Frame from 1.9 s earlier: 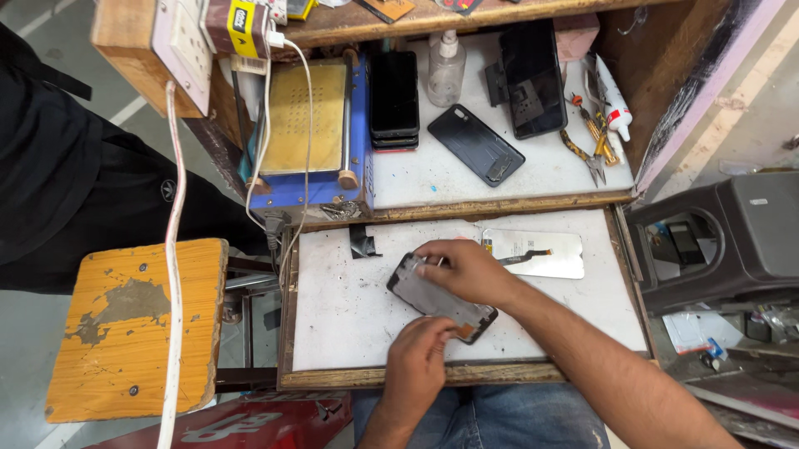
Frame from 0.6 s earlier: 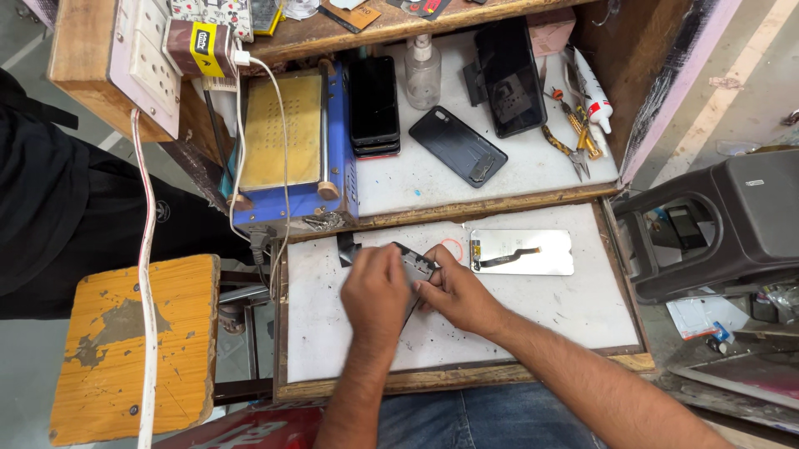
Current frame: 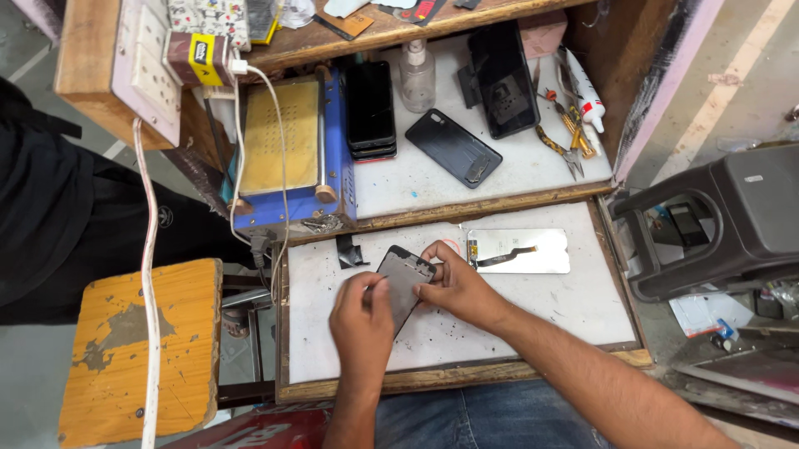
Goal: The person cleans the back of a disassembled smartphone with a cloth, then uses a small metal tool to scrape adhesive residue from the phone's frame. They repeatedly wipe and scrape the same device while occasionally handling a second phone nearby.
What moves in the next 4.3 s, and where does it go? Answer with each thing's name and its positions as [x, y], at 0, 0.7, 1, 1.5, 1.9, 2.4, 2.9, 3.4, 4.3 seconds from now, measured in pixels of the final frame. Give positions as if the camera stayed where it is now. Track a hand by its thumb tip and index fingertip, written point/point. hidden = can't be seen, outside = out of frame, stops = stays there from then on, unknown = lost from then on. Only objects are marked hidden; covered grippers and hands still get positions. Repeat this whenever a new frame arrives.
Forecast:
disassembled smartphone frame: [397, 287] [405, 274] [404, 276] [408, 272] [403, 264] [405, 258] [403, 269] [406, 267] [419, 259]
left hand: [387, 281]/[384, 278] [350, 262]/[345, 255] [352, 249]/[348, 243] [381, 251]/[380, 248] [424, 261]/[422, 257] [446, 273]/[442, 269] [375, 246]/[376, 244] [369, 240]/[367, 236] [312, 234]/[301, 223]
right hand: [411, 286]/[415, 262] [432, 289]/[414, 259] [434, 298]/[408, 256] [433, 296]/[409, 260] [427, 289]/[406, 257] [424, 287]/[411, 257] [418, 300]/[407, 259] [421, 299]/[408, 256] [453, 256]/[432, 238]

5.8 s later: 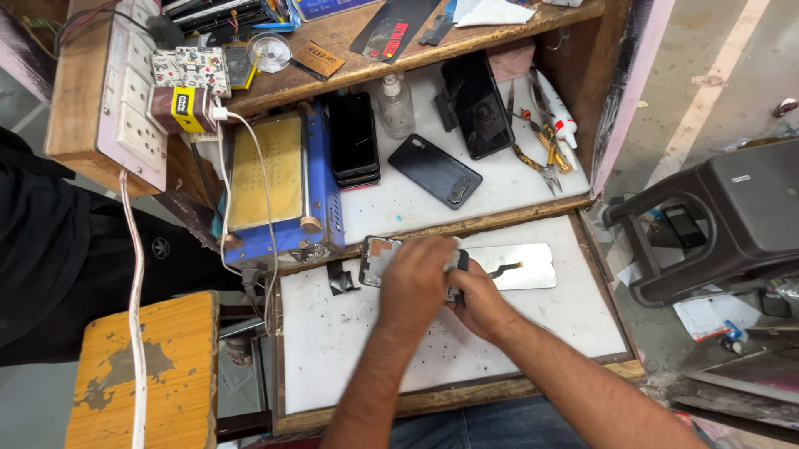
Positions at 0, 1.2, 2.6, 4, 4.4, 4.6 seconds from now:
disassembled smartphone frame: [412, 267] [451, 237] [457, 249] [449, 262] [431, 263] [427, 267]
pale gray cleaning cloth: [451, 252] [480, 282] [452, 292] [372, 34] stops
left hand: [434, 254]/[445, 242] [475, 304]/[481, 286] [444, 297]/[445, 285] [377, 146]/[351, 101] [423, 262]/[431, 247] [415, 264]/[425, 248]
right hand: [444, 273]/[427, 257] [483, 232]/[461, 212] [463, 273]/[452, 212] [462, 237]/[443, 213] [446, 260]/[459, 210] [452, 256]/[454, 216]

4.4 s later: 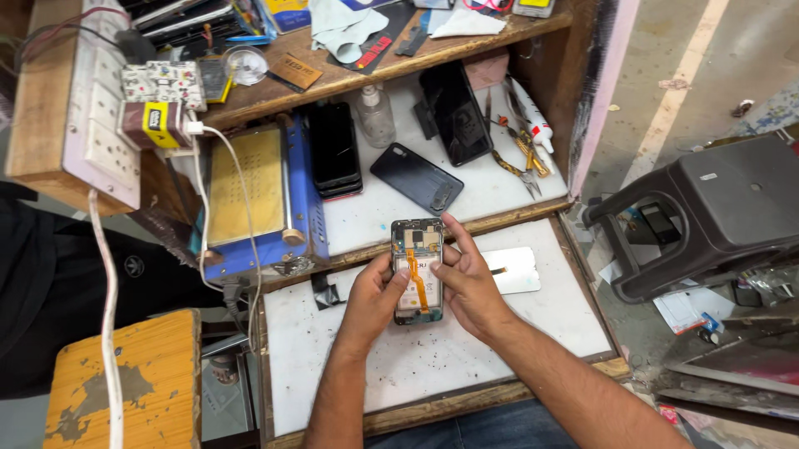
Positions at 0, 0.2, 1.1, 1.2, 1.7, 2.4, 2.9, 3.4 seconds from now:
left hand: [409, 269]/[417, 254] [401, 272]/[411, 255] [405, 271]/[401, 261] [405, 272]/[400, 261] [403, 272]/[398, 268] [403, 271]/[397, 263] [402, 271]/[399, 264] [391, 268]/[387, 258]
right hand: [431, 267]/[443, 216] [438, 262]/[438, 222] [427, 277]/[418, 264] [428, 277]/[418, 264] [426, 284]/[417, 267] [427, 282]/[416, 269] [424, 283]/[415, 267] [431, 274]/[420, 262]

